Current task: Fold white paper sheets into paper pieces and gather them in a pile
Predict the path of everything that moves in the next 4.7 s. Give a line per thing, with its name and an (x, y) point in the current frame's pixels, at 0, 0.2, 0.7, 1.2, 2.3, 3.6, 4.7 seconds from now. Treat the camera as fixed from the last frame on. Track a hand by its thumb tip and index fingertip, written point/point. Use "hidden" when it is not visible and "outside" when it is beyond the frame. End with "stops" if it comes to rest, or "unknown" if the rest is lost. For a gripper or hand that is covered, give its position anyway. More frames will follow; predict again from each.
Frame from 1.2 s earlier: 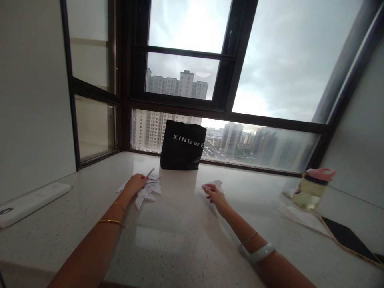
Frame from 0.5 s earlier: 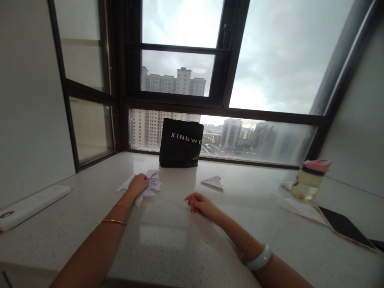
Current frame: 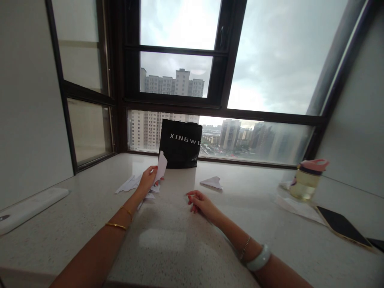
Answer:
folded white paper airplane: (161, 166) (182, 192) (184, 205) (184, 203) (188, 199) (186, 196) (186, 195)
folded white paper airplane: hidden (136, 182) (137, 179) (134, 180) (189, 192) hidden hidden
folded white paper airplane: (125, 186) (125, 186) (125, 186) (125, 186) (125, 186) (137, 175) (181, 190)
left hand: (159, 168)/(161, 169) (179, 187)/(179, 190) (145, 184)/(146, 179) (138, 184)/(135, 181) (181, 197)/(184, 193) (139, 180)/(141, 175) (172, 188)/(177, 177)
right hand: (189, 198)/(187, 196) (190, 193)/(190, 191) (192, 195)/(196, 202) (192, 195)/(196, 201) (194, 195)/(196, 188) (195, 198)/(194, 200) (194, 195)/(194, 198)

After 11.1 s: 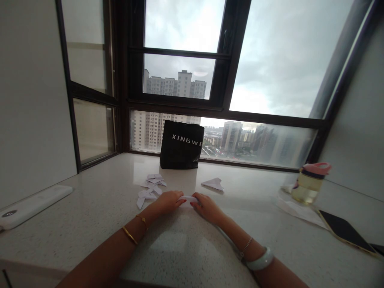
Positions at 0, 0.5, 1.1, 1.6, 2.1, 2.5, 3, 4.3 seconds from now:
folded white paper airplane: (187, 202) (185, 198) (186, 197) (193, 197) (209, 191) (210, 190) (209, 188) (217, 192)
white origami butterfly: (145, 197) (145, 197) hidden hidden (166, 192) (166, 192) (169, 193) (165, 208)
white origami butterfly: (155, 190) (156, 189) (158, 189) (165, 180) (173, 186) (173, 186) (176, 188) (182, 206)
left hand: (185, 201)/(181, 202) (180, 187)/(179, 189) (158, 193)/(162, 190) (162, 177)/(164, 176) (168, 183)/(170, 185) (169, 184)/(170, 186) (172, 186)/(173, 188) (155, 189)/(154, 187)
right hand: (193, 203)/(192, 201) (194, 199)/(195, 201) (195, 198)/(195, 201) (200, 198)/(201, 199) (217, 192)/(217, 190) (219, 192)/(218, 190) (207, 188)/(207, 187) (189, 202)/(187, 199)

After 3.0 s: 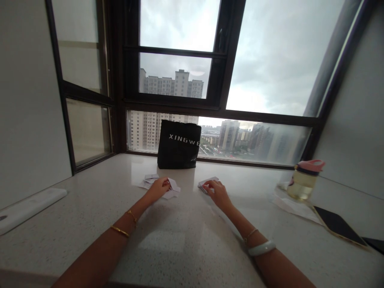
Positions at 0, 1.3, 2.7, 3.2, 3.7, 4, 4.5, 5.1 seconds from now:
folded white paper airplane: (207, 187) (215, 191) stops
folded white paper square: hidden (152, 182) (188, 191) (188, 190) (187, 188) (187, 178) (180, 183) (179, 184)
folded white paper square: hidden hidden (151, 190) (153, 192) (159, 181) (171, 189) (176, 189) hidden
white origami butterfly: (166, 194) (161, 209) stops
white origami butterfly: (173, 188) (180, 206) stops
left hand: (170, 186)/(171, 188) (153, 190)/(152, 187) (185, 190)/(187, 197) (154, 189)/(150, 184) (156, 173)/(155, 172) (170, 180)/(169, 176) (176, 181)/(176, 177) (179, 184)/(176, 176)
right hand: (204, 187)/(204, 186) (187, 202)/(185, 199) (191, 193)/(194, 197) (194, 192)/(195, 197) (199, 188)/(191, 185) (195, 189)/(192, 178) (185, 205)/(183, 188) (186, 204)/(182, 186)

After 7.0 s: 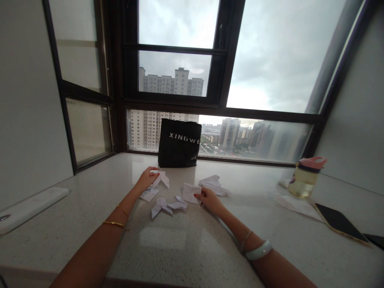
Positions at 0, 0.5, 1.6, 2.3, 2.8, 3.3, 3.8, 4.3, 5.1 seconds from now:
folded white paper square: (149, 194) (150, 194) (166, 173) (168, 175) (167, 175) (165, 171) (164, 174) (165, 176) (169, 176)
white origami butterfly: (161, 178) (167, 193) stops
left hand: (160, 174)/(159, 172) (156, 187)/(155, 182) (160, 171)/(163, 169) (165, 175)/(169, 170) (165, 174)/(168, 169) (167, 174)/(166, 168) (164, 173)/(165, 172) (164, 174)/(165, 170) (168, 177)/(170, 174)
right hand: (196, 196)/(199, 198) (195, 195)/(195, 197) (196, 191)/(197, 193) stops

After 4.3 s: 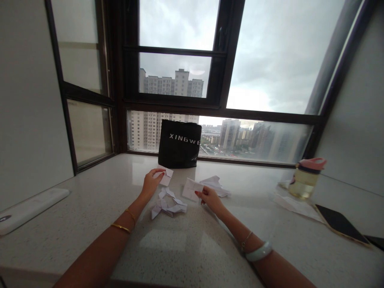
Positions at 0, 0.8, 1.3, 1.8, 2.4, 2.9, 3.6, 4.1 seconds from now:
folded white paper square: (193, 190) (192, 187) (188, 187) (190, 190) (190, 190) (209, 199) (217, 203) (219, 203)
folded white paper square: (165, 177) (169, 177) (181, 183) hidden hidden hidden hidden hidden
left hand: (164, 175)/(165, 171) (168, 177)/(170, 174) (182, 187)/(184, 186) (186, 191)/(186, 184) (188, 192)/(188, 187) (179, 186)/(182, 183) (169, 181)/(173, 178) (166, 193)/(166, 186)
right hand: (196, 193)/(197, 195) (196, 190)/(196, 192) (192, 191)/(191, 194) (192, 193)/(191, 195) (194, 193)/(198, 197) (211, 200)/(219, 200) (220, 205)/(225, 195) (205, 194)/(207, 191)

